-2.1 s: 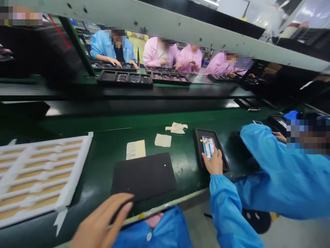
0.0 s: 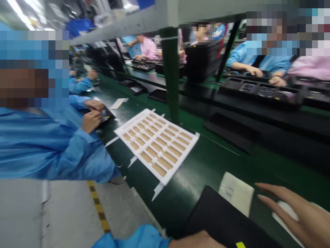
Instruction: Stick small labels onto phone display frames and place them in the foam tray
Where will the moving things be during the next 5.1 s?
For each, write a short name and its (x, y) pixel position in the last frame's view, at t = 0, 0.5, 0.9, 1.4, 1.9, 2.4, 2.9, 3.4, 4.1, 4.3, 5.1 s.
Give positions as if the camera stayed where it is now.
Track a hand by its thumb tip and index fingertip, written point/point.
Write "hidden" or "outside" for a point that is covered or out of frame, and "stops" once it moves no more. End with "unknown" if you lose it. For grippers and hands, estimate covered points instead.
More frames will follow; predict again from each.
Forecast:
phone display frame with blue strips: hidden outside (232, 245) (233, 245) outside outside outside outside outside outside (219, 231)
right hand: (260, 206)/(255, 194) (239, 189)/(235, 191) (240, 193)/(231, 188) (245, 183)/(242, 187) outside (246, 247)/(243, 247) outside outside outside outside (250, 198)/(244, 198)

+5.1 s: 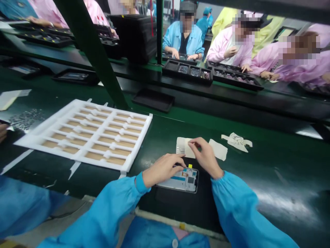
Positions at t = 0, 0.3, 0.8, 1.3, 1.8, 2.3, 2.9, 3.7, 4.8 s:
phone display frame with blue strips: (178, 179) (176, 180) (176, 180) (176, 181) (189, 180) (185, 190) (183, 190) (186, 192) (200, 202)
tiny white label strip: hidden hidden hidden hidden (199, 173) (186, 189) hidden hidden (187, 186)
left hand: (182, 169)/(186, 169) (183, 169)/(185, 170) (183, 169)/(185, 170) (183, 169)/(185, 169) (184, 180)/(192, 178) (180, 191)/(184, 187) (177, 193)/(184, 190) (177, 193)/(184, 190) (183, 195)/(182, 187)
right hand: (191, 147)/(188, 149) (179, 146)/(178, 149) (179, 145)/(177, 148) (181, 141)/(180, 145) (202, 173)/(207, 168) (194, 191)/(192, 190) (189, 191)/(185, 189) (195, 198)/(188, 190) (196, 185)/(203, 185)

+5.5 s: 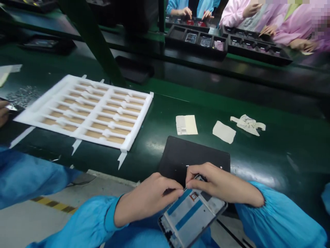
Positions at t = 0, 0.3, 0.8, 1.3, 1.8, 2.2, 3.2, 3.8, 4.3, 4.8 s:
phone display frame with blue strips: (192, 213) (196, 226) (197, 230) (198, 230) (198, 233) (199, 240) (175, 193) (171, 186) (191, 170) (187, 174)
tiny white label strip: (188, 165) (188, 165) (188, 165) (188, 165) (188, 165) (188, 165) (188, 165) (189, 164) (225, 164) (199, 173)
left hand: (183, 190)/(179, 205) (184, 201)/(178, 214) (185, 208)/(182, 214) (185, 210)/(181, 217) (181, 216)/(174, 222) (180, 224)/(174, 230) (154, 195)/(167, 189) (151, 189)/(163, 183) (176, 171)/(186, 167) (178, 175)/(186, 169)
right hand: (188, 184)/(189, 191) (188, 194)/(190, 199) (189, 197)/(189, 204) (190, 199)/(190, 205) (189, 204)/(190, 210) (190, 210)/(191, 217) (199, 192)/(190, 175) (194, 162)/(193, 166) (240, 158)/(234, 159) (199, 174)/(197, 173)

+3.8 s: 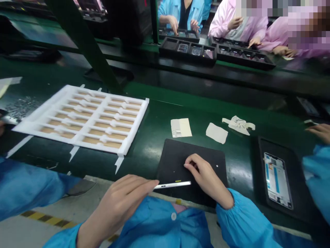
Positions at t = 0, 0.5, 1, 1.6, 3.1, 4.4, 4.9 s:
phone display frame with blue strips: (166, 185) (185, 169) (182, 173) (181, 177) (183, 178) (95, 136) (76, 127)
tiny white label strip: (185, 165) (217, 163) (191, 173) hidden hidden hidden hidden
left hand: (146, 189)/(158, 183) (171, 171)/(180, 167) (173, 175)/(180, 169) (171, 176)/(179, 172) (173, 179)/(180, 174) (72, 135)/(82, 132) unknown
right hand: (189, 162)/(188, 167) (229, 155)/(225, 157) (193, 173)/(190, 171) (188, 177)/(184, 175) (188, 181)/(183, 178) unknown

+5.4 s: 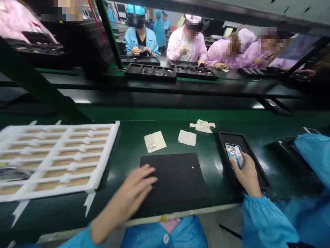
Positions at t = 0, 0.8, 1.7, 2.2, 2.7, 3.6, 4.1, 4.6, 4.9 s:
phone display frame with blue strips: (235, 156) hidden (166, 178) (164, 187) (157, 183) (156, 177) (158, 174) (165, 178) (167, 177)
shallow black plastic tray: (242, 160) (242, 160) (245, 153) (144, 106) (133, 109) stops
left hand: (139, 187)/(148, 178) (193, 204)/(198, 200) (163, 177)/(166, 168) (161, 184)/(166, 179) (160, 178)/(161, 178) (160, 169)/(155, 173) (158, 173)/(161, 171) (162, 181)/(165, 177) (161, 179)/(165, 179)

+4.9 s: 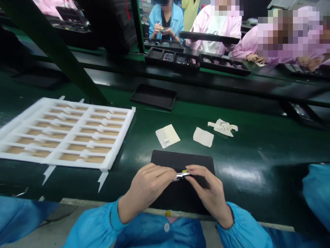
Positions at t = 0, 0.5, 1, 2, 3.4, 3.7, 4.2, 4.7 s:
phone display frame with blue strips: (180, 176) (185, 183) (181, 178) (165, 176) (164, 174) (163, 173) (172, 174) (165, 182)
left hand: (174, 177)/(177, 176) (180, 184)/(180, 186) (174, 186)/(181, 181) (169, 164)/(171, 162) (169, 163)/(171, 162) (169, 162)/(171, 162) (166, 173)/(173, 170) (161, 183)/(166, 182)
right hand: (189, 178)/(189, 175) (193, 187)/(188, 189) (192, 185)/(183, 181) (160, 140)/(159, 144) (160, 138)/(160, 141) (162, 131)/(163, 133) (181, 162)/(181, 159) (174, 184)/(170, 183)

